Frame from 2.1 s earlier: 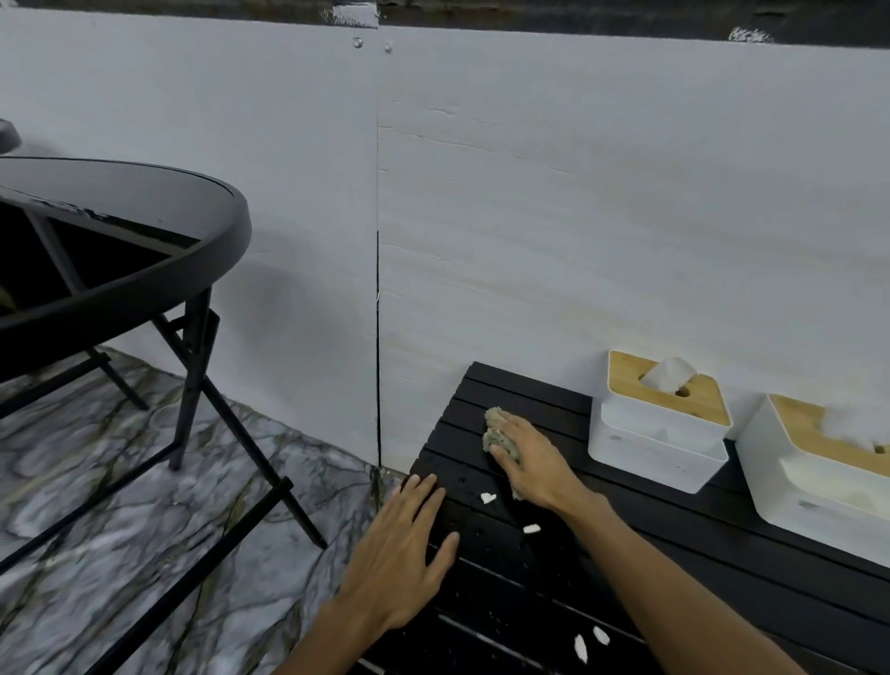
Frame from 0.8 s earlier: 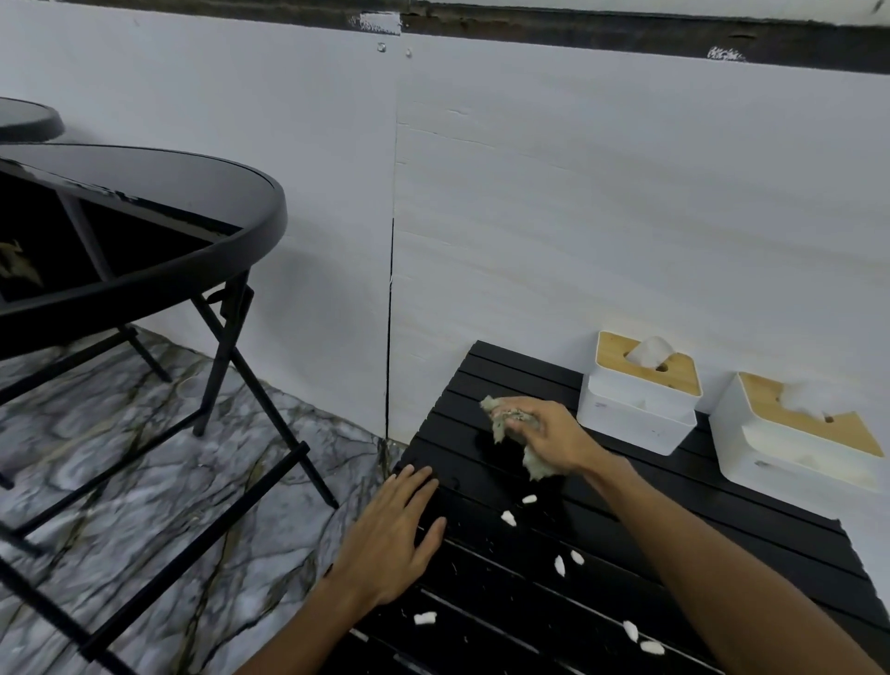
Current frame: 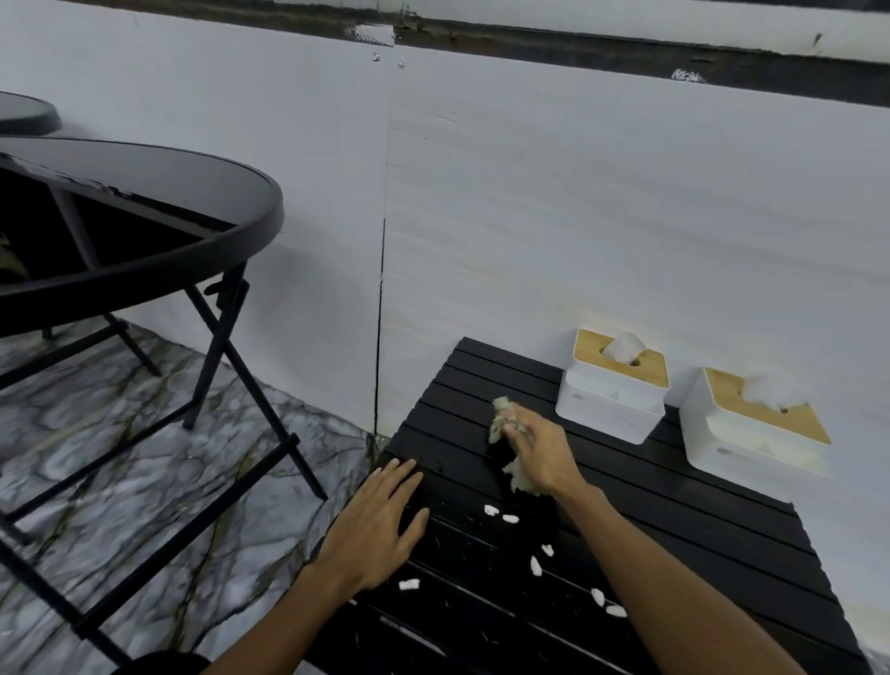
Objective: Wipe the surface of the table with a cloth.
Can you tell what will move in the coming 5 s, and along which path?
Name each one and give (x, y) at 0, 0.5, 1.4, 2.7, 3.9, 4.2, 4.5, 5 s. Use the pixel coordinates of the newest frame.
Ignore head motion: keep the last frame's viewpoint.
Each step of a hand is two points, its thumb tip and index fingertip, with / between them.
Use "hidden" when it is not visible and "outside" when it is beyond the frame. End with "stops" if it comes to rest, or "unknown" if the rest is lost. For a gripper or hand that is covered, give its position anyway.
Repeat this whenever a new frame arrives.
grey-green cloth: (510, 438) (406, 456) (557, 472) (744, 570) (609, 611) (576, 644) (607, 548) (574, 541)
small white scraps: (535, 560) (535, 560) (535, 560) (535, 560) (537, 596) (539, 639) (525, 673) (525, 673)
left hand: (428, 512)/(421, 470) (414, 516)/(413, 501) (413, 516)/(408, 513) (402, 526)/(407, 516) (384, 534)/(403, 513) stops
right hand: (510, 431)/(498, 427) (404, 472)/(393, 457) (572, 434)/(576, 431) (759, 617)/(750, 573) (632, 667)/(618, 609) (614, 668)/(589, 625) (621, 578)/(614, 543) (607, 539)/(582, 524)

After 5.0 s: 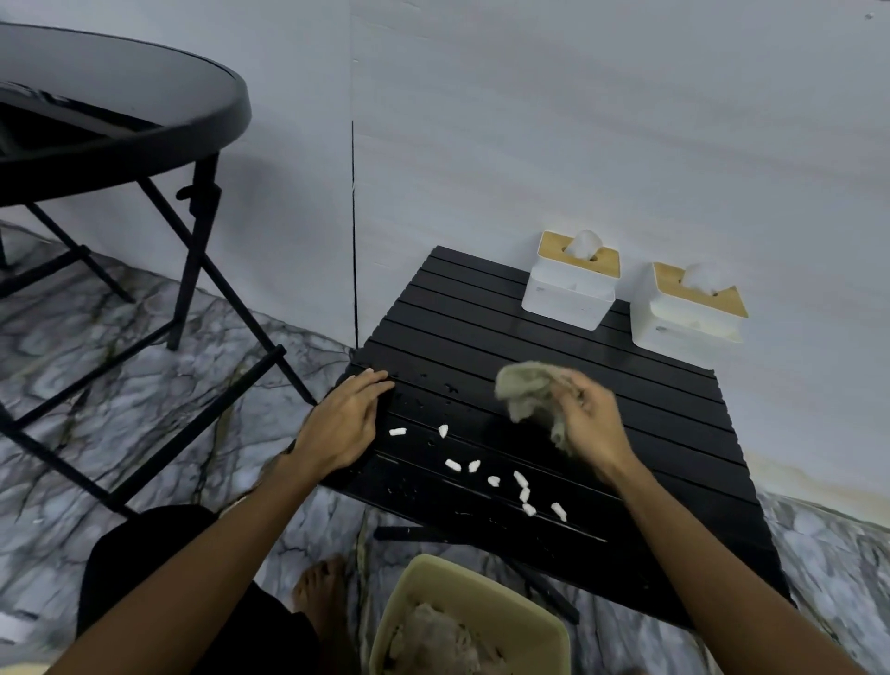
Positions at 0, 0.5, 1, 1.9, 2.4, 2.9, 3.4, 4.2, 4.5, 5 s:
grey-green cloth: (531, 391) (450, 365) (500, 330) (372, 356) (343, 385) (340, 431) (324, 444) (387, 425) (415, 463) (408, 363)
small white scraps: (489, 477) (489, 477) (489, 477) (489, 477) (489, 477) (489, 477) (489, 477) (489, 477) (506, 486) (496, 476)
left hand: (371, 403)/(389, 385) (372, 403)/(388, 384) (375, 402)/(388, 383) (362, 406)/(367, 381) (317, 395)/(323, 363) (326, 380)/(349, 397) (319, 380)/(346, 388) (343, 410)/(357, 387) (342, 412)/(356, 391) (352, 411)/(363, 389)
right hand: (557, 387)/(538, 378) (454, 391)/(437, 376) (514, 326)/(506, 318) (377, 361)/(383, 339) (363, 402)/(344, 376) (348, 442)/(326, 429) (337, 458)/(316, 440) (408, 418)/(388, 415) (429, 454)/(416, 457) (420, 360)/(406, 354)

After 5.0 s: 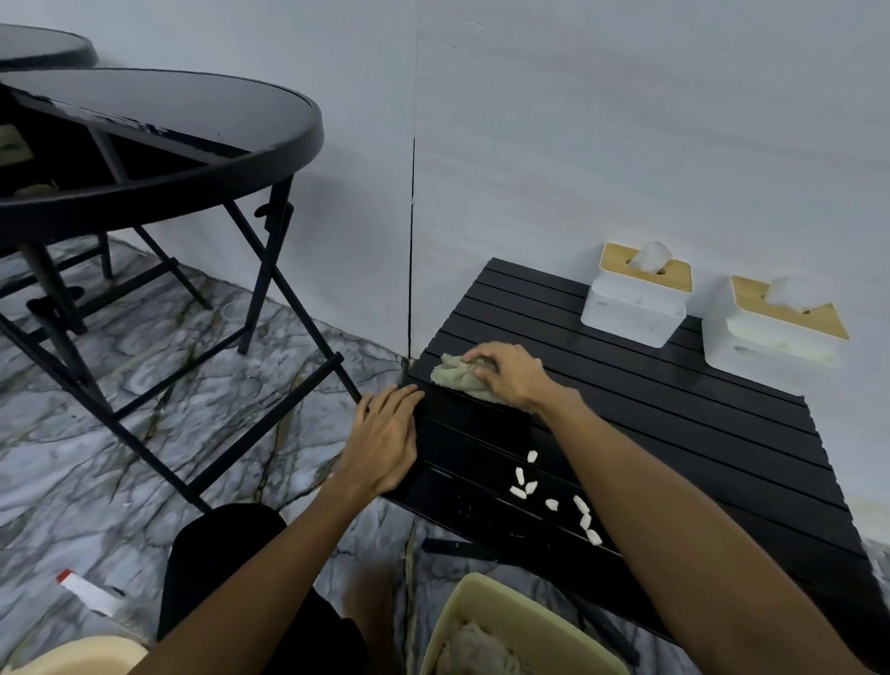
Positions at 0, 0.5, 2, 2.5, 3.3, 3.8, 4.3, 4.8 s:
grey-green cloth: (463, 376) (505, 459) (460, 504) (536, 438) (628, 481) (720, 548) (613, 543) (622, 477)
small white scraps: (552, 498) (563, 509) hidden (589, 538) (589, 538) (589, 538) (559, 528) outside
left hand: (408, 422)/(419, 401) (410, 422)/(421, 402) (408, 412)/(420, 384) (440, 425)/(449, 399) (496, 475)/(502, 447) (499, 480)/(500, 448) stops
right hand: (476, 373)/(461, 367) (523, 460)/(505, 455) (465, 517)/(443, 497) (534, 459)/(522, 429) (629, 503)/(626, 468) (730, 548)/(726, 520) (609, 577)/(617, 543) (618, 499)/(626, 471)

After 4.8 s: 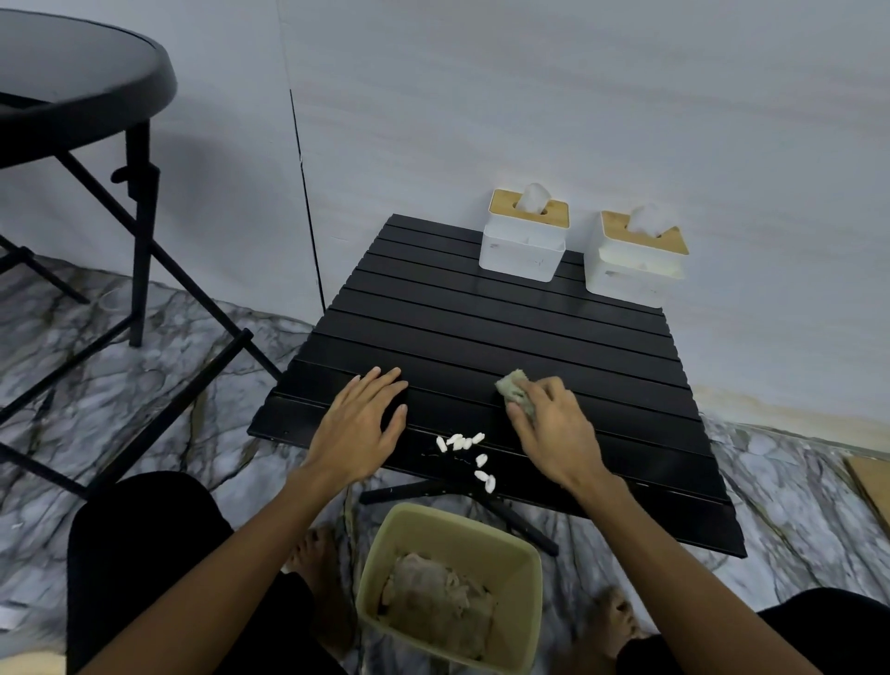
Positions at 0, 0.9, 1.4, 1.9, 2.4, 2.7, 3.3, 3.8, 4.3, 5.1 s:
grey-green cloth: (516, 391) (496, 428) (434, 410) (439, 396) (362, 378) (393, 372) (299, 352) (285, 435) (484, 429) (672, 447)
left hand: (403, 410)/(402, 386) (396, 407)/(403, 387) (359, 400)/(367, 382) (321, 395)/(331, 374) (314, 390)/(325, 368) (303, 388)/(314, 366) (278, 375)/(281, 346) (262, 350)/(295, 353) (375, 397)/(376, 372) (472, 406)/(469, 378)
right hand: (513, 409)/(520, 386) (504, 434)/(495, 405) (421, 432)/(429, 388) (457, 417)/(438, 383) (369, 406)/(353, 371) (406, 391)/(391, 360) (301, 369)/(303, 340) (280, 450)/(258, 428) (484, 462)/(468, 429) (638, 472)/(660, 448)

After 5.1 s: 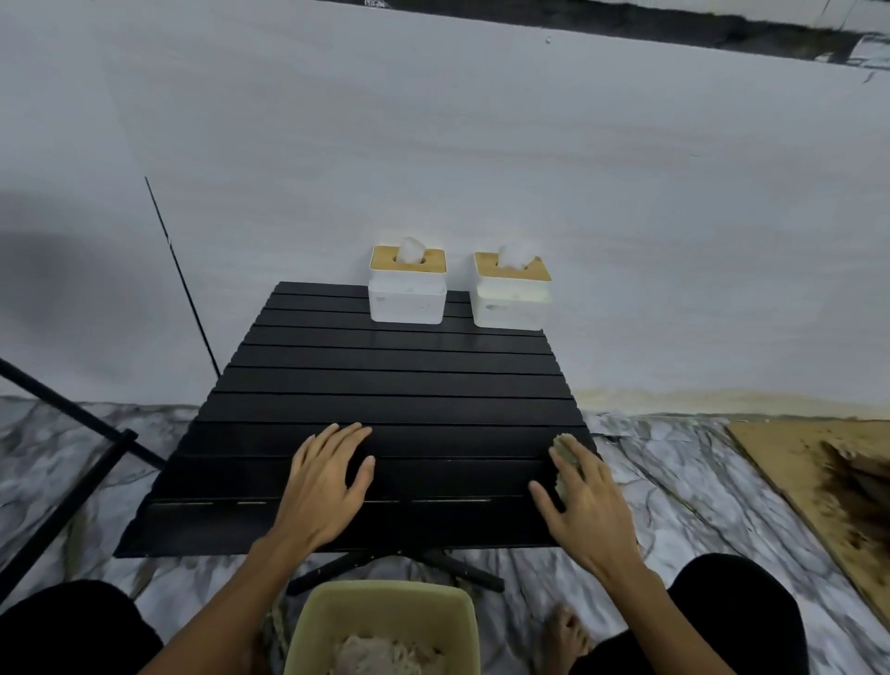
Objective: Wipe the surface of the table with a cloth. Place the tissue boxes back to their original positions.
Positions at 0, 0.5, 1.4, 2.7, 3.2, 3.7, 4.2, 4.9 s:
white tissue box with wooden lid: (407, 284) (407, 284) (406, 276) (337, 263) (337, 272) (339, 274) stops
left hand: (368, 463)/(367, 434) (359, 412)/(349, 377) (406, 303)/(381, 252) (338, 299)/(310, 245) (335, 304)/(312, 253) (336, 304)/(315, 255) (359, 289)/(328, 233) (507, 307)/(487, 250)
right hand: (538, 488)/(555, 459) (484, 415)/(505, 372) (407, 310)/(440, 254) (331, 302)/(371, 245) (334, 308)/(370, 256) (338, 308)/(369, 257) (360, 293)/(397, 238) (511, 321)/(550, 260)

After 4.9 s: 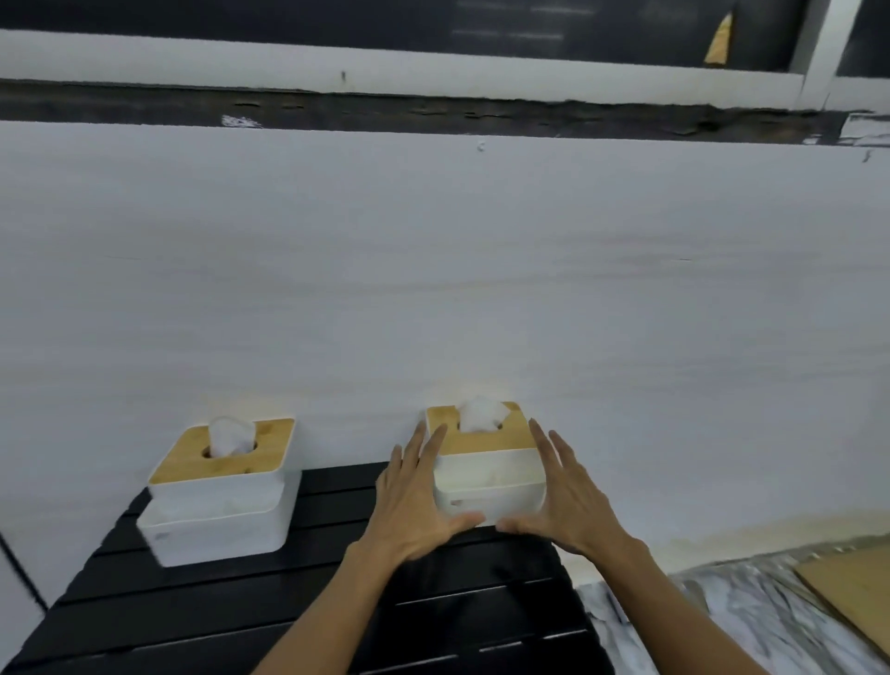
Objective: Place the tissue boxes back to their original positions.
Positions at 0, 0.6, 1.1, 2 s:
cream tissue box with wooden lid: (485, 463) (483, 461) (453, 454) (414, 466)
left hand: (485, 517)/(442, 423) (481, 515)/(457, 436) (442, 513)/(421, 431) (404, 523)/(378, 445)
right hand: (495, 534)/(537, 422) (492, 521)/(524, 430) (456, 517)/(499, 424) (415, 525)/(450, 433)

